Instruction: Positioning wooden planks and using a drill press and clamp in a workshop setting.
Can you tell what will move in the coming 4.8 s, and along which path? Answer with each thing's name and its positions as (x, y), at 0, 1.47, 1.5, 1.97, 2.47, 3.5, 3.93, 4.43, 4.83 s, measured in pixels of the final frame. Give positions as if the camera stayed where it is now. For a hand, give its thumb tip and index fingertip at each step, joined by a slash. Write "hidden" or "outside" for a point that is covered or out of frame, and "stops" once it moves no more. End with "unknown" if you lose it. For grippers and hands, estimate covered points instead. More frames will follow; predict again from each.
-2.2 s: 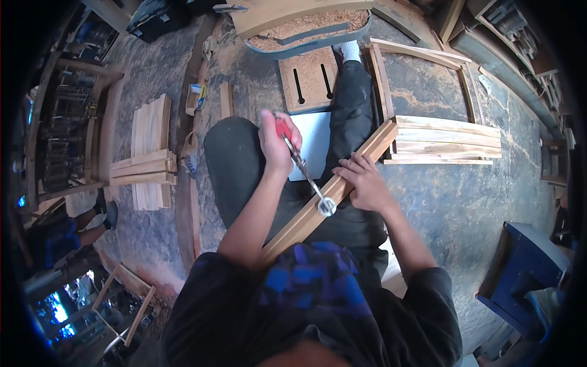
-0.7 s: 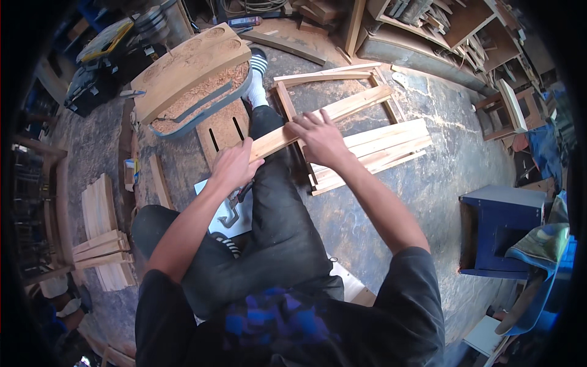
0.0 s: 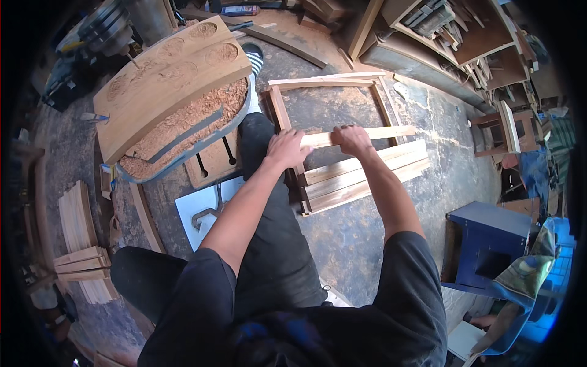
wooden plank pair: (341, 137) (359, 149) stops
wooden plank pair: (146, 218) (146, 218) (146, 218) (146, 218) (146, 218) (137, 245) (195, 324) (226, 296) (228, 296)
locking C-clamp with red and black grip: (213, 215) (221, 214) (220, 213) (223, 214) (223, 216) (217, 237) stops
right hand: (344, 141)/(338, 134) (234, 196)/(230, 189) (229, 201)/(225, 194) (229, 213)/(225, 208) (231, 208)/(228, 204) (257, 201)/(252, 198) (188, 252)/(190, 191) (241, 206)/(246, 187) (245, 206)/(250, 191)

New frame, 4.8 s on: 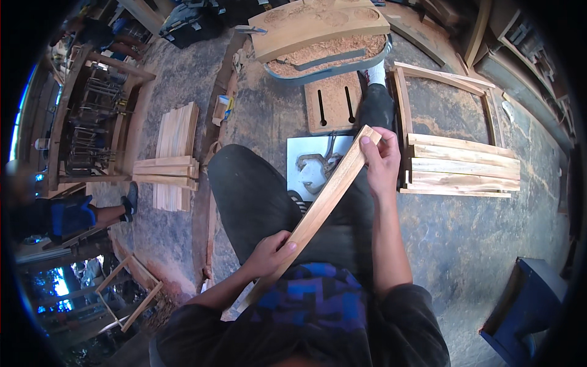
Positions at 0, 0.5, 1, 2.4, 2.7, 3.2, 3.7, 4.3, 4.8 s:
wooden plank pair: (314, 217) (311, 222) (320, 221) (242, 197) (192, 196) (153, 164) (152, 158) (153, 157) (156, 161)
locking C-clamp with red and black grip: (323, 167) (323, 167) (323, 167) (322, 168) (317, 169) (274, 148) (183, 174) (177, 174) (181, 179)
left hand: (295, 244)/(293, 241) (296, 244)/(294, 241) (302, 245)/(302, 246) (250, 282)/(243, 268) (225, 265)/(219, 256) (164, 208)/(149, 203) (162, 193)/(144, 191) (162, 191)/(143, 188) (167, 196)/(147, 190)
right hand: (363, 138)/(370, 130) (366, 139)/(372, 132) (392, 114)/(396, 110) (330, 165)/(328, 154) (330, 170)/(326, 157) (306, 167)/(291, 156) (236, 181)/(224, 161) (225, 185)/(218, 167) (222, 192)/(211, 170)

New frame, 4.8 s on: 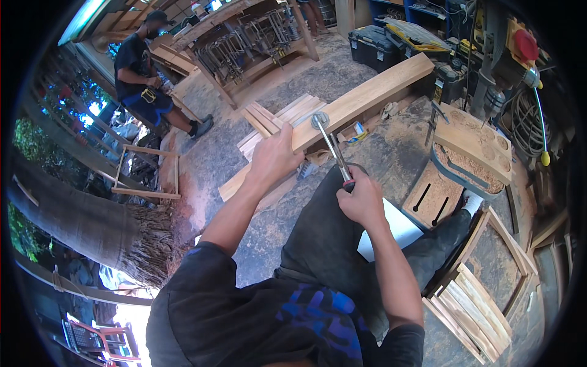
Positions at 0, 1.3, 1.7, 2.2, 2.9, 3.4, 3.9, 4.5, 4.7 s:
wooden plank pair: (318, 125) (366, 239) (375, 244) (390, 246) (392, 244) (388, 244) (378, 241) (367, 242) (372, 231)
locking C-clamp with red and black grip: (337, 156) (345, 284) (360, 285) (360, 285) (360, 288) (359, 288) (355, 287) (352, 285) (358, 280)
left hand: (300, 153)/(289, 133) (377, 236)/(379, 238) (372, 249)/(373, 245) (368, 250)/(365, 253) (374, 243)/(375, 250) (377, 239)/(378, 249) (340, 263)/(345, 235) (330, 278)/(330, 240) (337, 264)/(336, 225)
right hand: (346, 190)/(348, 170) (345, 303)/(356, 282) (446, 236)/(457, 218) (449, 242)/(453, 218) (452, 244)/(437, 206) (450, 236)/(433, 205) (452, 227)/(431, 200) (455, 219)/(433, 192) (463, 204)/(439, 174)

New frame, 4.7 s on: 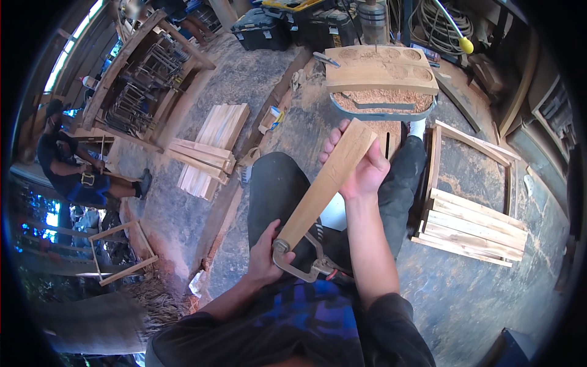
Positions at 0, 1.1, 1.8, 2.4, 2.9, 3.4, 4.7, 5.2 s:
wooden plank pair: (305, 215) (295, 213) (292, 119) (295, 110) stops
locking C-clamp with red and black grip: (319, 265) (311, 272) (300, 179) (312, 163) stops
drill press feed handle with yellow knobs: (449, 20) (449, 20) (449, 20) (449, 20) outside stops
left hand: (296, 257)/(276, 222) (291, 253)/(272, 239) (275, 151)/(265, 129) (284, 141)/(272, 123) stops
right hand: (384, 143)/(342, 125) (349, 140)/(352, 116) (392, 75)/(401, 64) (403, 50)/(407, 44) unknown

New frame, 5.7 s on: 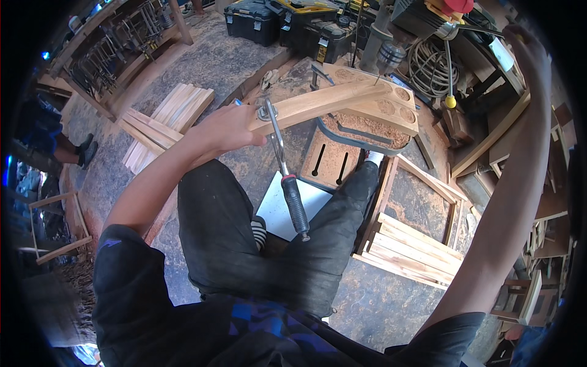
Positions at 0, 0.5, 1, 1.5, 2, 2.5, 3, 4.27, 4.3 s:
wooden plank pair: (278, 115) (278, 115) (279, 114) (279, 116) (277, 117) (279, 116) (279, 114) (250, 161) (249, 165)
locking C-clamp with red and black grip: (285, 172) (284, 172) (283, 176) (281, 179) (282, 182) (282, 179) (282, 174) (232, 210) (228, 208)
drill press feed handle with yellow knobs: (448, 32) (448, 31) (449, 33) (458, 37) (462, 40) (456, 35) stops
left hand: (261, 142)/(248, 122) (262, 142)/(249, 121) (260, 142)/(248, 121) (259, 142)/(248, 124) (258, 144)/(250, 124) (259, 144)/(250, 125) (259, 143)/(249, 121) (213, 176)/(217, 152) (212, 174)/(217, 151)

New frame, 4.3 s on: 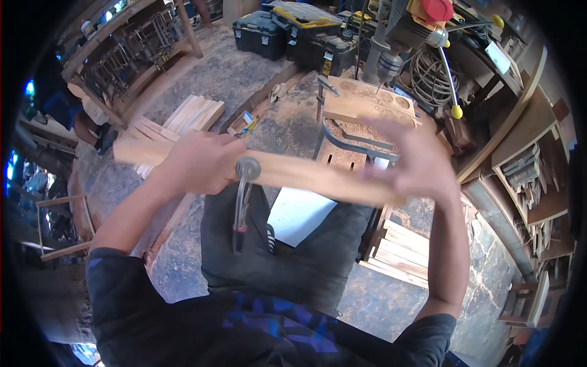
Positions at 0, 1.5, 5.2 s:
wooden plank pair: (261, 168) (251, 154) (272, 141)
locking C-clamp with red and black grip: (241, 207) (220, 135) (250, 118)
left hand: (227, 176)/(232, 154) (228, 187)/(212, 167) (252, 168)/(238, 148)
right hand: (371, 168)/(371, 122) (492, 97)/(493, 90) unknown

